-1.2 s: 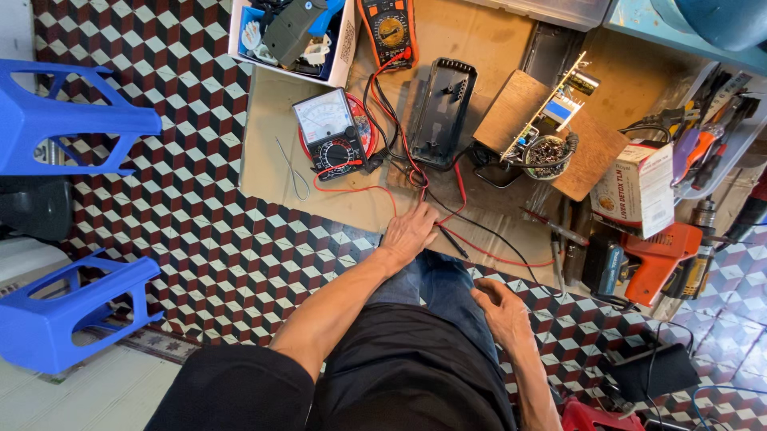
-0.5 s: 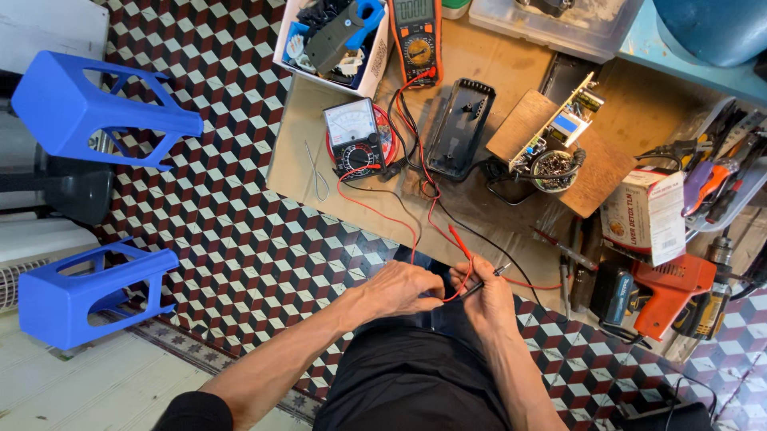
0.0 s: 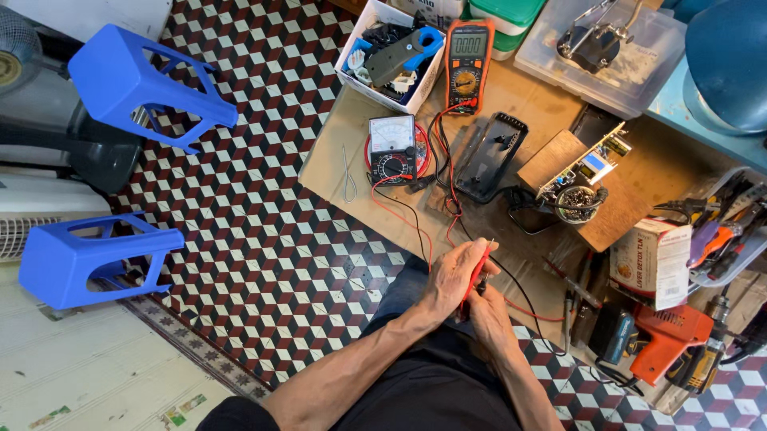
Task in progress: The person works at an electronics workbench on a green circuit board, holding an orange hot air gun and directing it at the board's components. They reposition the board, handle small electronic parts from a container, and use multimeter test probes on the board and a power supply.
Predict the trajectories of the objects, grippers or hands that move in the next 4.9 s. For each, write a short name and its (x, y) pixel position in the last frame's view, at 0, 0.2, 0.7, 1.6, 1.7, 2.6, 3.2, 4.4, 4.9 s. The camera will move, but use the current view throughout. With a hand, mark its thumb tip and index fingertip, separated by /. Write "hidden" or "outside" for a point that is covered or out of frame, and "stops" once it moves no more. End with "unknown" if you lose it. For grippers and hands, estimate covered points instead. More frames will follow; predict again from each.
red multimeter test probe: (477, 271) (455, 254) hidden hidden hidden hidden hidden hidden hidden
black multimeter test probe: (482, 285) (483, 265) (463, 216) (432, 216) (416, 214) (389, 214) stops
left hand: (481, 247)/(493, 247) (461, 224)/(469, 218) (447, 202)/(458, 196) (416, 187)/(421, 196) (400, 188)/(407, 197) (373, 190)/(382, 200) (372, 188)/(380, 199) (375, 189)/(383, 201) (378, 190)/(386, 198)
right hand: (463, 283)/(455, 294) (465, 258)/(457, 263) (449, 212)/(448, 213) (444, 175)/(448, 172) (435, 166)/(440, 165) (412, 162)/(426, 155) (414, 159)/(425, 152) stops

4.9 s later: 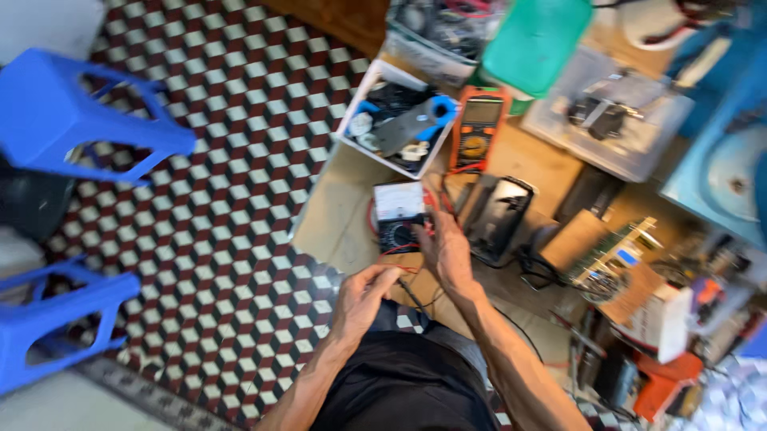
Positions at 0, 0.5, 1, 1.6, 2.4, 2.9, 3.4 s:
red multimeter test probe: hidden hidden (491, 296) (532, 336) hidden hidden (473, 290)
black multimeter test probe: (410, 293) (513, 321) (667, 362) (599, 336) (510, 276) (517, 275) (659, 357)
left hand: (395, 272)/(400, 274) (498, 277)/(508, 267) (533, 272)/(526, 254) (596, 321)/(576, 305) (441, 255)/(442, 256) (434, 265)/(435, 261) (501, 264)/(517, 261)
right hand: (419, 229)/(425, 217) (615, 367)/(624, 343) (666, 352)/(691, 356) (592, 322)/(598, 307) (511, 291)/(512, 275) (522, 282)/(508, 269) (686, 382)/(689, 353)

